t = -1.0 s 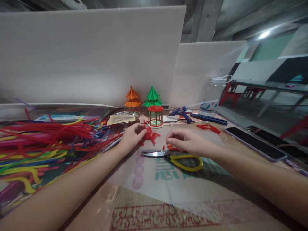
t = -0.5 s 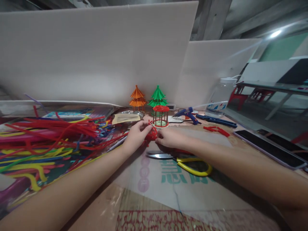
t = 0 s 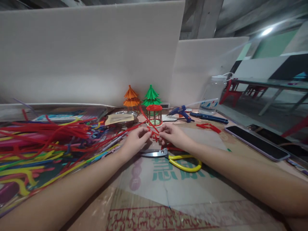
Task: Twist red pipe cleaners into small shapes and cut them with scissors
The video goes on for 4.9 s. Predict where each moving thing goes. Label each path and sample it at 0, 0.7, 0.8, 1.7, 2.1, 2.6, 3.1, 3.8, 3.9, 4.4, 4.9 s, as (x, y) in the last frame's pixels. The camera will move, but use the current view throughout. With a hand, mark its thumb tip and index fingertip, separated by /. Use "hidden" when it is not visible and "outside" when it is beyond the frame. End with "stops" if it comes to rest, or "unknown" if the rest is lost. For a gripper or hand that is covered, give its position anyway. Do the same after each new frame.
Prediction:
red pipe cleaner: (149, 122) (161, 118) (158, 118) (157, 119) (155, 120) stops
left hand: (153, 132)/(152, 135) (156, 137)/(156, 137) (156, 137)/(156, 139) (157, 140)/(158, 143) (157, 141)/(157, 145) (159, 141)/(158, 145) stops
right hand: (159, 134)/(160, 132) (158, 135)/(159, 135) (158, 135)/(159, 137) (156, 138)/(158, 138) (156, 138)/(157, 138) (156, 138)/(158, 138) stops

